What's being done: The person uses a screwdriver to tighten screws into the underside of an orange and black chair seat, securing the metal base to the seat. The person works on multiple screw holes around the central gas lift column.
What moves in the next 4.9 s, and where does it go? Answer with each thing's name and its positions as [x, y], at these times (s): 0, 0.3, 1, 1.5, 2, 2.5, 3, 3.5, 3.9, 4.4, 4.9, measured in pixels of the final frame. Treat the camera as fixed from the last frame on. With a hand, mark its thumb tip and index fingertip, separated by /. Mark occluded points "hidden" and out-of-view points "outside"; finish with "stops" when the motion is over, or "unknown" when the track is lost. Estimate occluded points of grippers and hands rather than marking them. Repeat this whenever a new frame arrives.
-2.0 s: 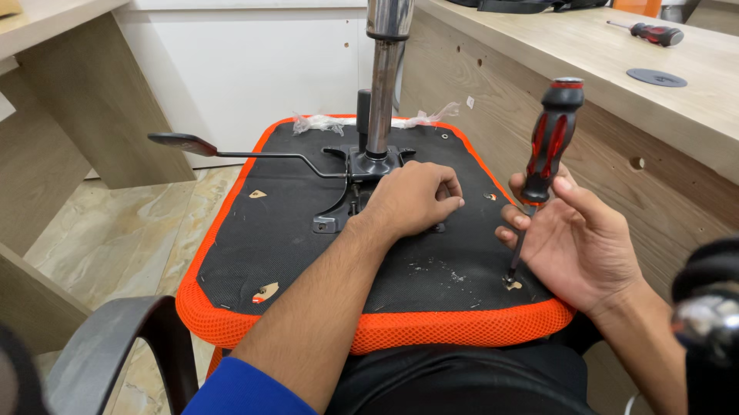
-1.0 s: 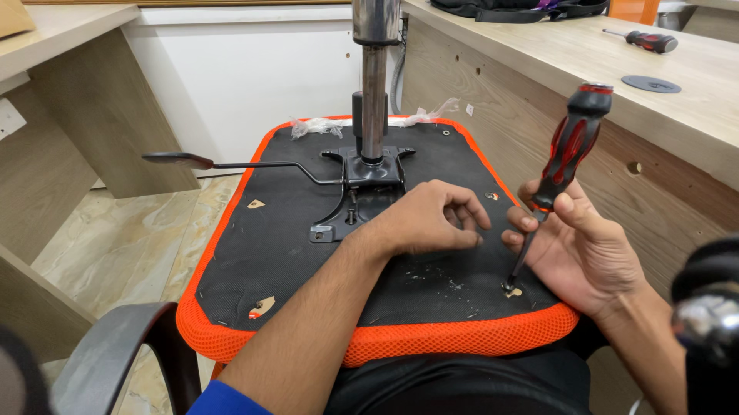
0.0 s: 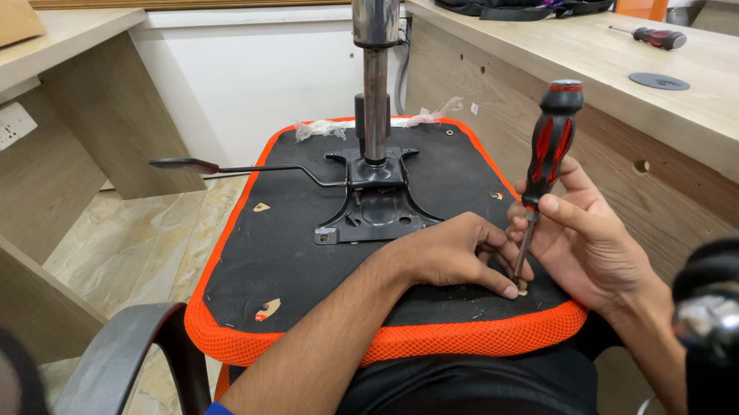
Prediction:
right hand: [544, 200]/[537, 154] [549, 194]/[532, 158] [547, 194]/[543, 164] [561, 193]/[552, 170] [573, 190]/[552, 167] [569, 189]/[549, 170] [554, 188]/[539, 167] [556, 193]/[541, 163] [558, 188]/[539, 164] [555, 194]/[539, 167] [551, 193]/[538, 163]

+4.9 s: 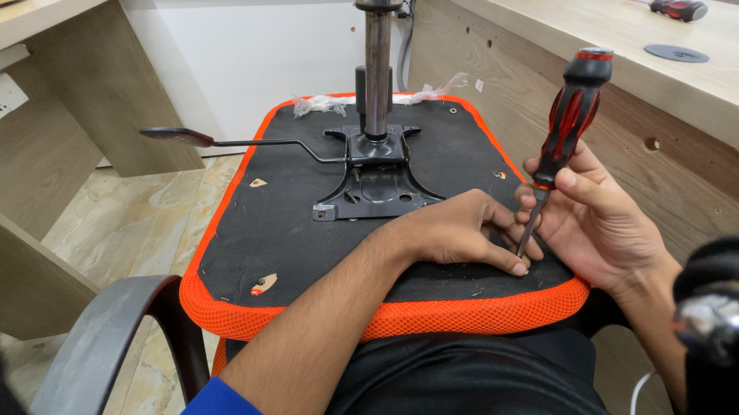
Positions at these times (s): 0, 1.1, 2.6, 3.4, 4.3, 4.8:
right hand: [561, 170]/[549, 139] [562, 168]/[545, 143] [559, 175]/[547, 146] [574, 171]/[548, 152] [573, 172]/[551, 154] [580, 161]/[550, 152]

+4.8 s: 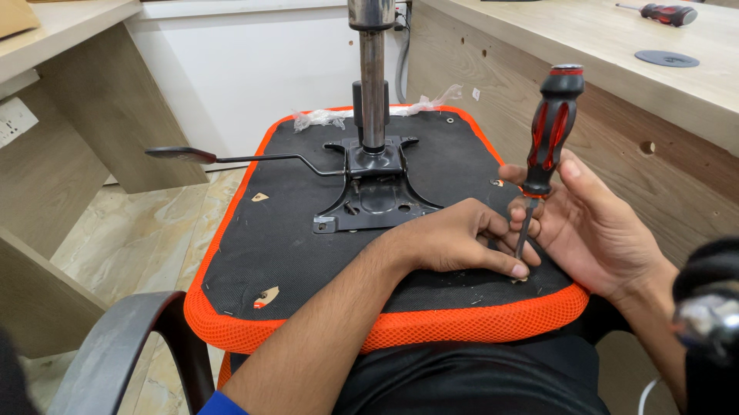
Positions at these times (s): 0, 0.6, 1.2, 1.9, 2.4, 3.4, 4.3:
left hand: [526, 279]/[529, 262] [523, 277]/[530, 264] [522, 278]/[524, 264] [525, 278]/[530, 265] [524, 276]/[530, 263] [538, 264]/[528, 250] [533, 173]/[532, 160]
right hand: [572, 168]/[544, 159] [551, 179]/[531, 149] [547, 185]/[534, 148] [550, 182]/[531, 152] [548, 183]/[528, 148] [565, 176]/[544, 161] [546, 196]/[526, 158]

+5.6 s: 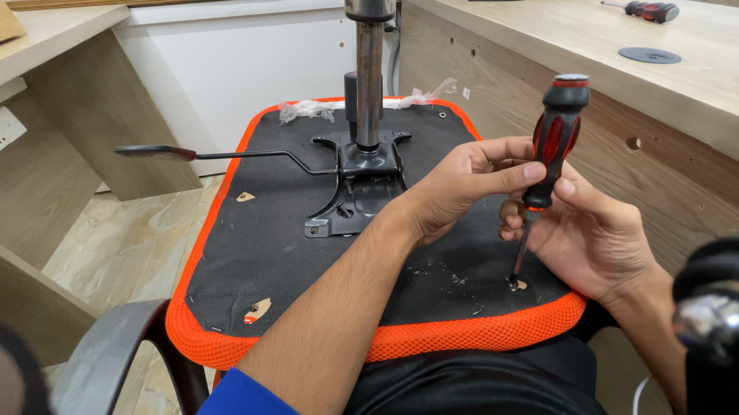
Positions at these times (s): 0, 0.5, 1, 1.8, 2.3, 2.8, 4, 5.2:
red and black screwdriver: [550, 160] [544, 160] [549, 166] [543, 165] [545, 163] [536, 164] [538, 158] [544, 134]
left hand: [546, 171]/[554, 161] [535, 168]/[551, 155] [527, 155]/[543, 149] [529, 178]/[532, 160] [531, 179]/[533, 161] [536, 176]/[534, 163] [533, 170]/[541, 169] [483, 180]/[478, 181]
right hand: [566, 183]/[520, 163] [550, 188]/[516, 154] [568, 183]/[524, 155] [555, 193]/[526, 159] [562, 188]/[519, 155] [540, 196]/[558, 185] [542, 188]/[557, 182] [542, 156]/[550, 140]

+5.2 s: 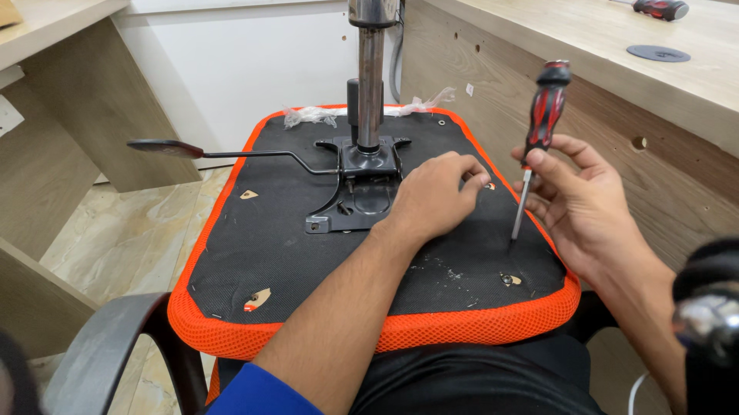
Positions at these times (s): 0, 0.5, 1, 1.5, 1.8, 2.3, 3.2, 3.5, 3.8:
red and black screwdriver: [538, 136] [556, 109] [542, 112] [542, 117] [539, 118] [547, 122] [539, 118] stops
left hand: [481, 182]/[476, 182] [478, 215]/[473, 200] [481, 218]/[476, 201] [472, 207]/[472, 198] [475, 217]/[476, 203] [477, 221]/[478, 207] stops
right hand: [536, 157]/[545, 142] [543, 122]/[559, 106] [528, 124]/[533, 109] [529, 128]/[535, 114] [523, 131]/[539, 112] [521, 134]/[559, 117] [517, 134]/[541, 113] [517, 135]/[540, 116] [513, 127]/[534, 114]

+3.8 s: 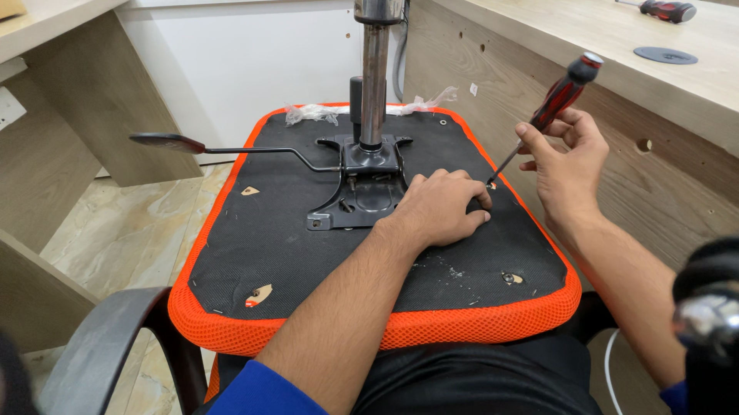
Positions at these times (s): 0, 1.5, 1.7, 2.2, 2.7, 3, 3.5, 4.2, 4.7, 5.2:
red and black screwdriver: [546, 113] [533, 106] [533, 105] [533, 106] [541, 108] [539, 108] [540, 108] [545, 108] [547, 111] [541, 102]
left hand: [485, 221]/[484, 211] [484, 222]/[483, 210] [485, 223]/[484, 212] [484, 223]/[483, 211] [485, 221]/[483, 207] [485, 222]/[483, 207] [485, 222]/[482, 207] [485, 223]/[482, 210] [489, 216]/[482, 188] [500, 192]/[492, 180]
right hand: [522, 127]/[544, 114] [524, 99]/[577, 48] [527, 76]/[573, 50] [538, 70]/[568, 49] [546, 66]/[568, 46] [543, 58]/[560, 43] [537, 56]/[550, 49] [517, 122]/[535, 104] [524, 123]/[549, 114] [528, 120]/[550, 99]

